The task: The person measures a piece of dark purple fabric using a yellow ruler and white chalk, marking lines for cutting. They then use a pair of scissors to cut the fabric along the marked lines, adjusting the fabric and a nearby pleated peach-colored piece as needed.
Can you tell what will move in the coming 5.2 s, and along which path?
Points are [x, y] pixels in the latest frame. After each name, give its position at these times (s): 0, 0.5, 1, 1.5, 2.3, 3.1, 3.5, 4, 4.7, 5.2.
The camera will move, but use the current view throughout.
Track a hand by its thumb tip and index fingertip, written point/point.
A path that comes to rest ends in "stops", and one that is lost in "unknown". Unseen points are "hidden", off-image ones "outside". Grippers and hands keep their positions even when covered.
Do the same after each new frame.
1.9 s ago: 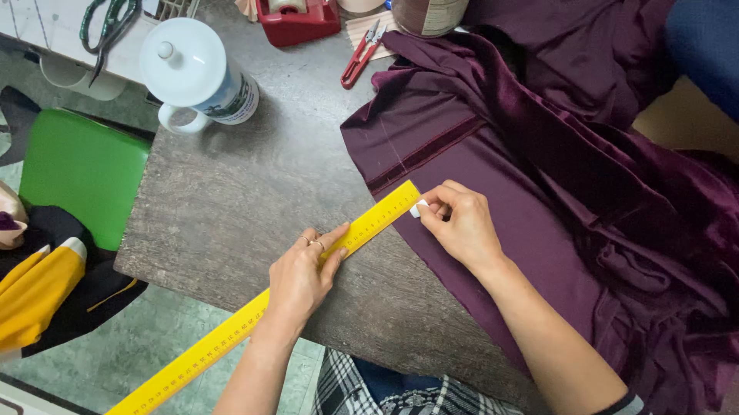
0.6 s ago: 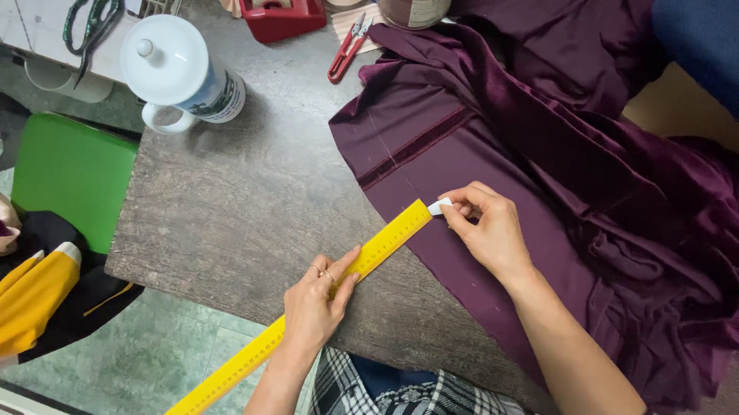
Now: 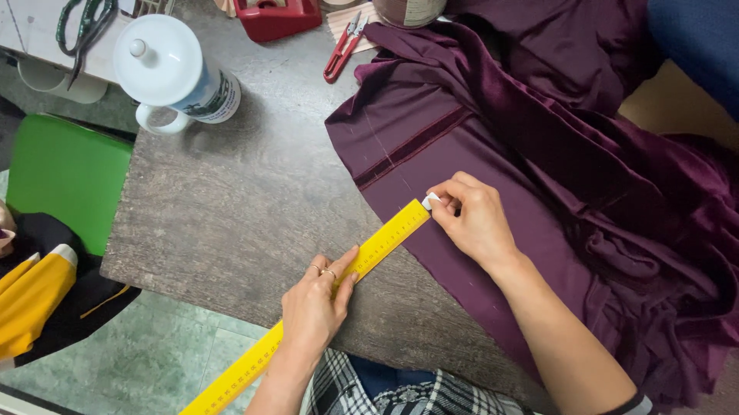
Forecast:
yellow ruler: [283, 332] [282, 331] [281, 332] [301, 353] [305, 350] [307, 354] [307, 353] [307, 353] [304, 298] [305, 185]
white tailor's chalk: [431, 201] [428, 228] [430, 231] [469, 232] [462, 230] [457, 248] [449, 251] [484, 266] [500, 249] [568, 314]
left hand: [353, 275]/[355, 247] [353, 275]/[354, 247] [354, 275]/[355, 247] [372, 302]/[373, 272] [374, 300]/[373, 270] [374, 300]/[374, 271] [374, 301]/[373, 271] [374, 303]/[374, 273] [330, 267]/[317, 236] [364, 141]/[351, 136]
right hand: [436, 200]/[429, 202] [431, 227]/[427, 228] [433, 230]/[427, 235] [474, 230]/[464, 229] [466, 228]/[459, 227] [462, 247]/[455, 250] [452, 250]/[447, 251] [485, 268]/[481, 270] [505, 251]/[504, 250] [575, 321]/[573, 318]

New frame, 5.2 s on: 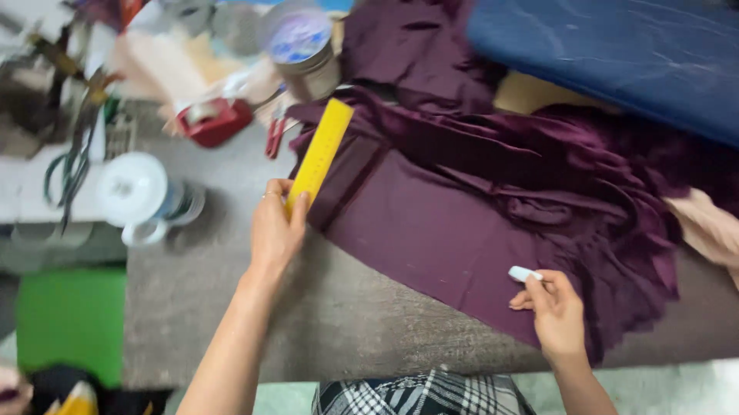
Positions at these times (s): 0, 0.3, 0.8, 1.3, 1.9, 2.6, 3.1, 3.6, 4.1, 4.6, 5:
yellow ruler: [275, 244] [270, 237] [269, 272] [310, 302] [330, 333] [330, 333] [330, 333] [330, 334] [342, 267] [357, 207] [507, 196]
white tailor's chalk: [524, 274] [571, 298] [605, 301] [601, 306] [595, 263] [658, 265] [622, 290] [615, 297] [566, 298] [465, 308] [579, 301]
dark purple velvet garment: [485, 207] [485, 207] [485, 207] [485, 207] [489, 220] [500, 222] [488, 220] stops
left hand: [303, 194]/[293, 194] [299, 178]/[291, 177] [293, 227]/[286, 226] [379, 299]/[375, 286] [358, 172]/[358, 144] [351, 204]/[342, 168] [351, 240]/[354, 201] [352, 351]/[355, 317] [361, 270]/[352, 269] [371, 230]/[365, 221] [143, 250]/[108, 253]
right hand: [531, 278]/[530, 277] [576, 302]/[577, 306] [609, 305]/[611, 311] [607, 310]/[608, 315] [604, 268]/[603, 263] [665, 269]/[667, 264] [632, 295]/[628, 297] [627, 300]/[622, 302] [575, 302]/[572, 297] [471, 310]/[464, 311] [590, 305]/[587, 300]

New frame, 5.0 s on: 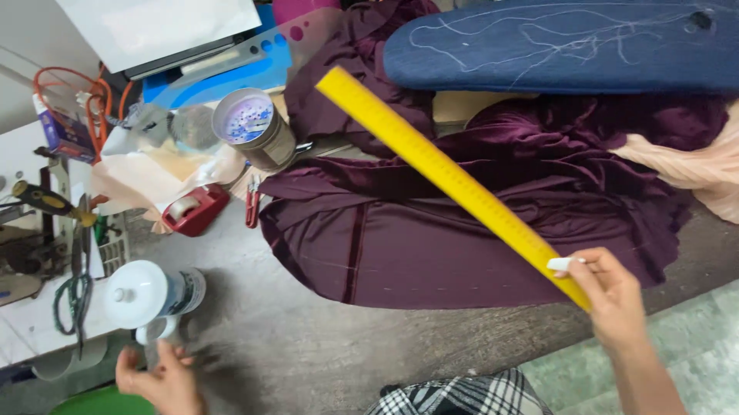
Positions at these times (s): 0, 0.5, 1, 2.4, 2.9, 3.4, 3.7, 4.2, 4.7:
yellow ruler: [468, 193] [455, 190] [403, 258] [387, 298] [381, 298] stops
white tailor's chalk: [561, 264] [551, 253] [527, 275] [555, 238] [542, 256] [538, 265] [537, 266] [537, 266] [521, 266]
white lidded mug: [154, 294] [147, 266] [151, 244] stops
left hand: [159, 342]/[128, 355] [134, 300]/[151, 308] [101, 287]/[97, 290] [423, 305]/[430, 278] stops
right hand: [571, 264]/[568, 261] [561, 252]/[557, 252] [532, 274]/[532, 276] [559, 242]/[557, 239] [545, 257]/[540, 256] [543, 265]/[541, 267] [541, 266]/[541, 269] [541, 266]/[539, 268] [523, 266]/[524, 271]

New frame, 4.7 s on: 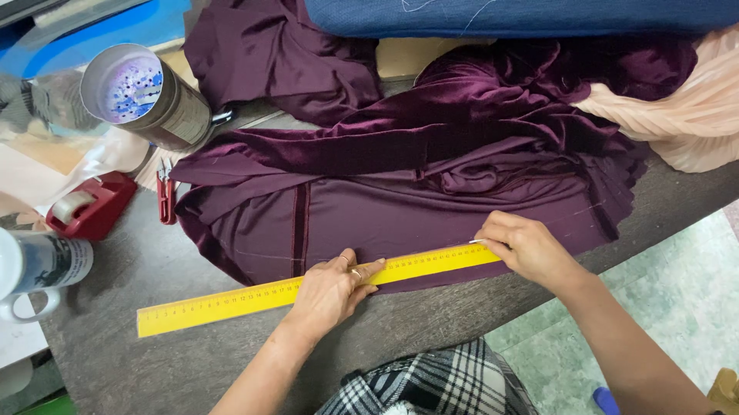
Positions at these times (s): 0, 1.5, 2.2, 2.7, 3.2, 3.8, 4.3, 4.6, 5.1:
yellow ruler: [326, 286] [286, 283] [269, 286] [264, 284] [270, 281] [256, 280] [262, 281] [283, 284] [285, 279]
white tailor's chalk: [478, 241] [432, 248] [416, 252] [367, 256] [390, 242] [380, 255] [331, 249] [357, 282] [369, 247]
left hand: [374, 289]/[385, 264] [321, 293]/[330, 263] [320, 292]/[329, 269] [321, 292]/[324, 271] [301, 295]/[312, 270] [301, 290]/[310, 268] [301, 292]/[309, 268] [310, 299]/[320, 267] [278, 294]/[283, 268]
right hand: [481, 241]/[482, 246] [436, 248]/[431, 247] [417, 252]/[417, 255] [371, 258]/[368, 260] [392, 244]/[390, 242] [382, 256]/[381, 256] [332, 249]/[331, 248] [357, 281]/[360, 282] [371, 250]/[370, 249]

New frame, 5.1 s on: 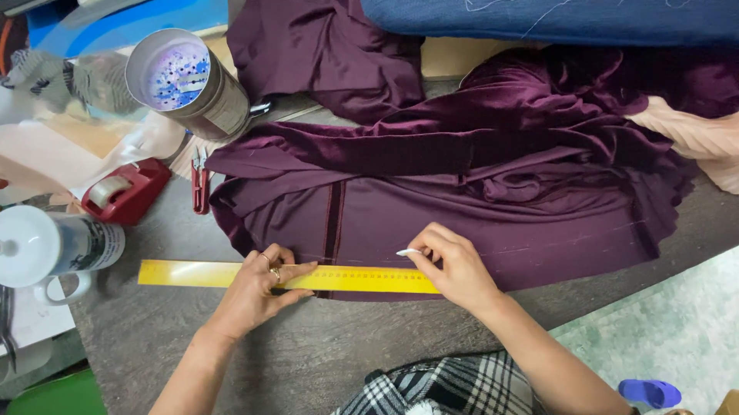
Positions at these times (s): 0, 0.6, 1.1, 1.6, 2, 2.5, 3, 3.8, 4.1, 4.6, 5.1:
yellow ruler: [318, 278] [307, 274] [306, 273] [306, 272] [308, 272] [305, 270] [305, 271] [211, 326] [183, 335] [178, 308] [157, 317]
white tailor's chalk: [408, 252] [396, 260] [375, 260] [350, 246] [361, 252] [352, 256] [384, 255] [388, 259] [299, 246] [203, 79] [189, 91]
left hand: [310, 293]/[317, 267] [308, 290]/[314, 264] [307, 291]/[314, 262] [310, 290]/[315, 262] [306, 290]/[312, 264] [306, 288]/[313, 261] [307, 291]/[312, 264] [216, 394]/[186, 390] [199, 397]/[163, 398] [174, 382]/[140, 369] [165, 229]/[162, 218]
right hand: [410, 255]/[410, 254] [396, 260]/[395, 260] [373, 259]/[373, 260] [351, 245]/[346, 245] [363, 251]/[359, 248] [350, 257]/[351, 255] [385, 259]/[382, 257] [389, 277]/[382, 266] [285, 266]/[280, 264] [165, 111]/[145, 86] [133, 117]/[112, 95]

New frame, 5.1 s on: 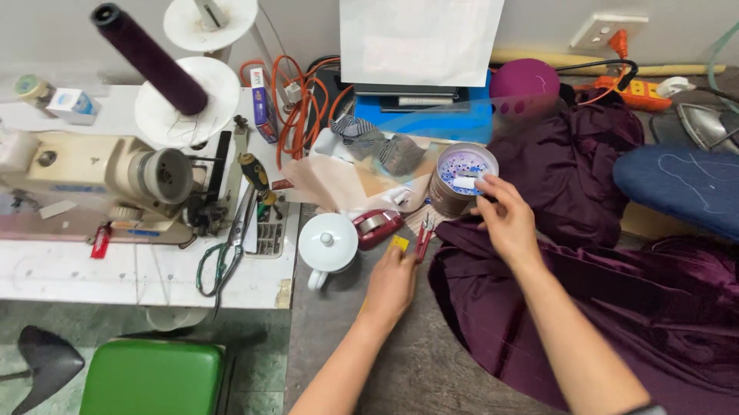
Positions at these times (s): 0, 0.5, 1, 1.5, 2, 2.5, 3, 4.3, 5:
red thread snips: [424, 239] [422, 253] [147, 310] [117, 275] stops
green-handled scissors: [230, 244] [230, 244] [230, 244] [230, 244] [231, 242] [222, 291] hidden outside outside
left hand: [416, 268]/[416, 259] [418, 281]/[408, 270] [164, 332]/[160, 336] [121, 285]/[108, 292] [225, 289]/[209, 270] [223, 325]/[218, 328] unknown
right hand: [480, 200]/[475, 183] [456, 271]/[450, 266] [389, 329]/[383, 330] [367, 333]/[365, 342] [383, 331]/[380, 339] [425, 360]/[420, 366] outside outside outside

